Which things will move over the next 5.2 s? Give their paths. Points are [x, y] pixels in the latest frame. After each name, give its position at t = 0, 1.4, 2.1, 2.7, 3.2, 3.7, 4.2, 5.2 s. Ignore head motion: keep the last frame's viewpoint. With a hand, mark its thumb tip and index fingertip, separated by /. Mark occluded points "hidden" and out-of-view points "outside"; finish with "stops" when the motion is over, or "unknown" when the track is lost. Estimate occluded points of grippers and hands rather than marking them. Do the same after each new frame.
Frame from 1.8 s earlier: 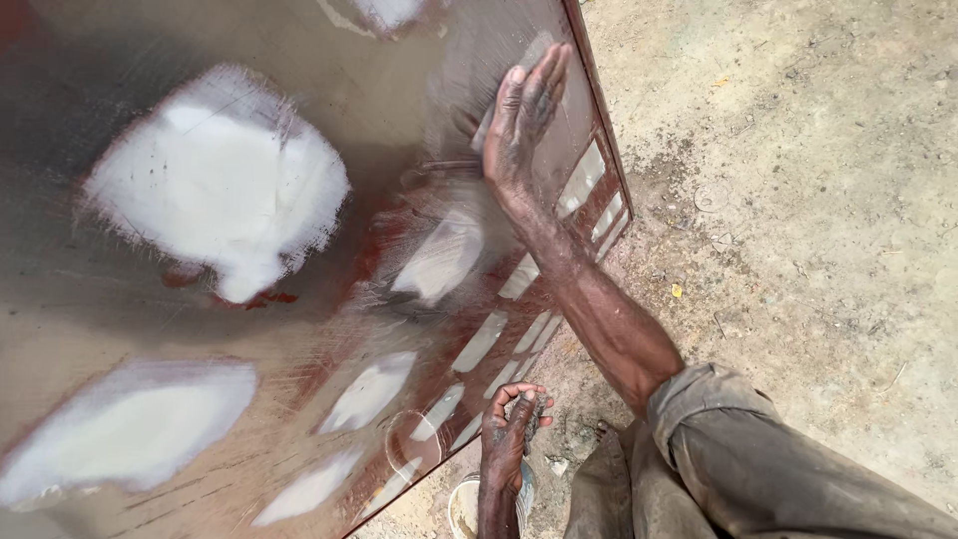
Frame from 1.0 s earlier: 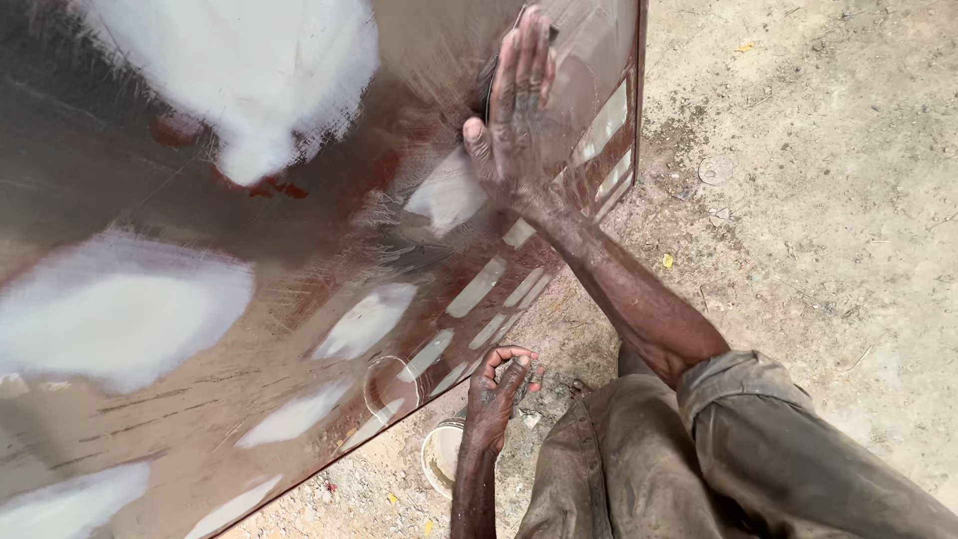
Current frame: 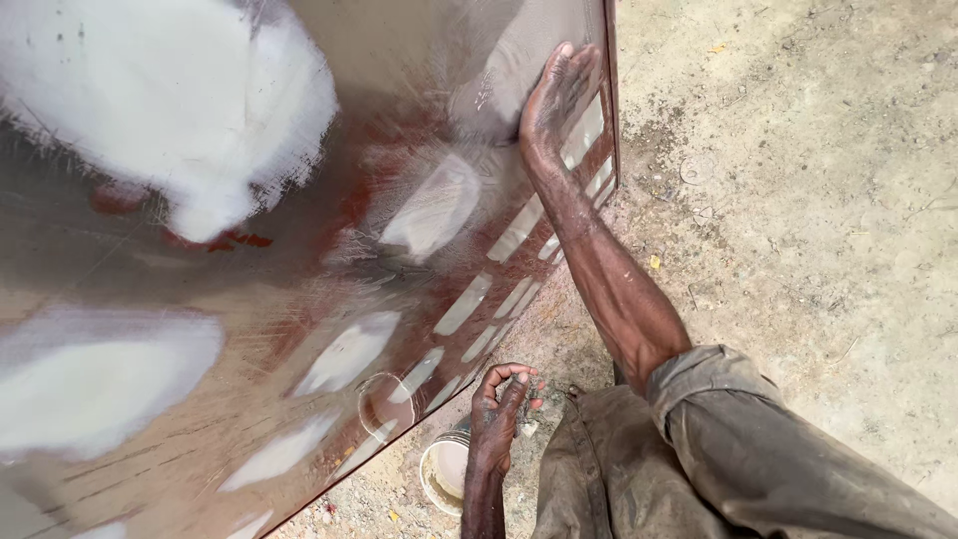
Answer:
folded gray sandpaper: hidden hidden hidden hidden hidden [424, 210] [431, 210] [422, 257]
small wet gray rag: [524, 400] [521, 393] [500, 426] [508, 409] [493, 444] [511, 473] stops
left hand: [527, 375]/[530, 373] [522, 370]/[525, 368] [502, 395]/[505, 390] [511, 392]/[514, 385] [496, 422]/[498, 414] [514, 457]/[518, 454] stops
right hand: [547, 46]/[595, 36] [557, 29]/outside [550, 108]/[582, 89] [491, 144]/[541, 91] [411, 247]/[424, 169] [428, 255]/[420, 210] [418, 269]/[423, 212] [420, 277]/[459, 224]

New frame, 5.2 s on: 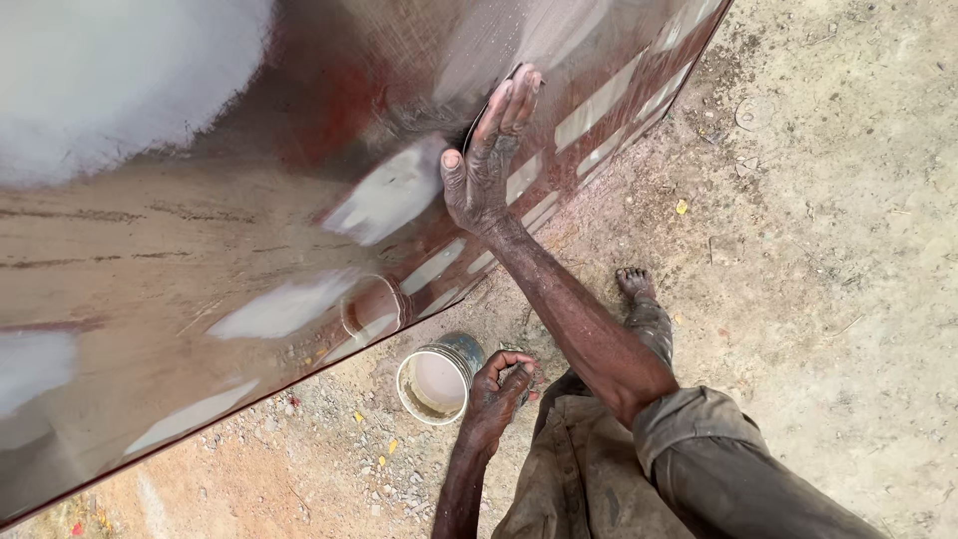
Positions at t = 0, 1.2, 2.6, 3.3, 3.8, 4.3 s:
folded gray sandpaper: [488, 108] outside hidden hidden [611, 279] [551, 416]
small wet gray rag: [519, 385] [539, 330] [559, 332] [581, 325] [529, 359] [433, 411]
left hand: [527, 372]/[530, 370] [545, 307]/[546, 310] [570, 312]/[569, 309] [588, 304]/[590, 303] [528, 330]/[534, 333] [436, 398]/[434, 399]
right hand: [479, 134]/[545, 71] outside outside outside [612, 227]/[588, 229] [530, 407]/[537, 391]

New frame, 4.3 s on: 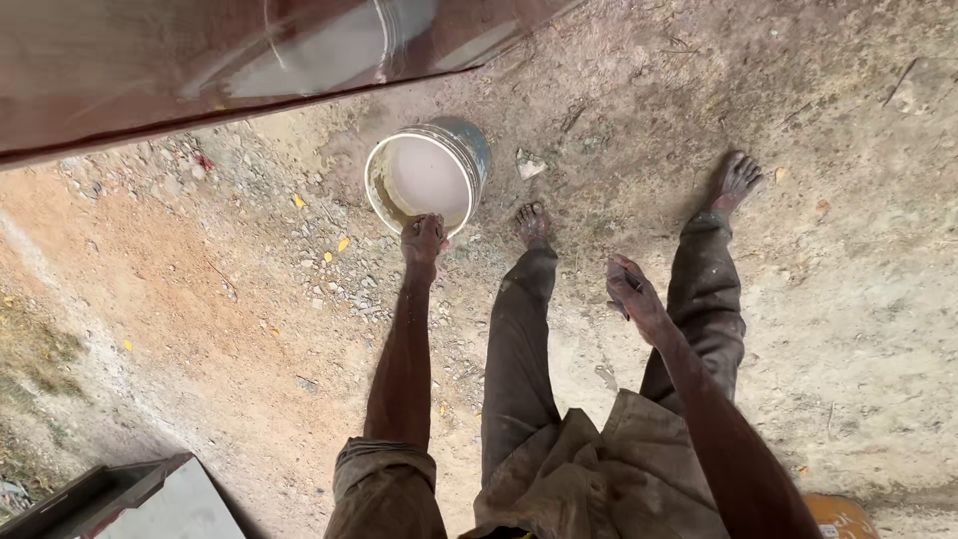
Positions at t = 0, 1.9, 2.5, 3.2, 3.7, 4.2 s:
folded gray sandpaper: [617, 275] [760, 196] [872, 187] [871, 216] [634, 261] [592, 257]
small wet gray rag: [425, 225] hidden hidden hidden [434, 187] hidden
right hand: [595, 258]/[599, 234] [768, 194]/[801, 152] [857, 172]/[910, 125] [875, 187]/[873, 153] [621, 243]/[621, 225] [583, 242]/[588, 230]

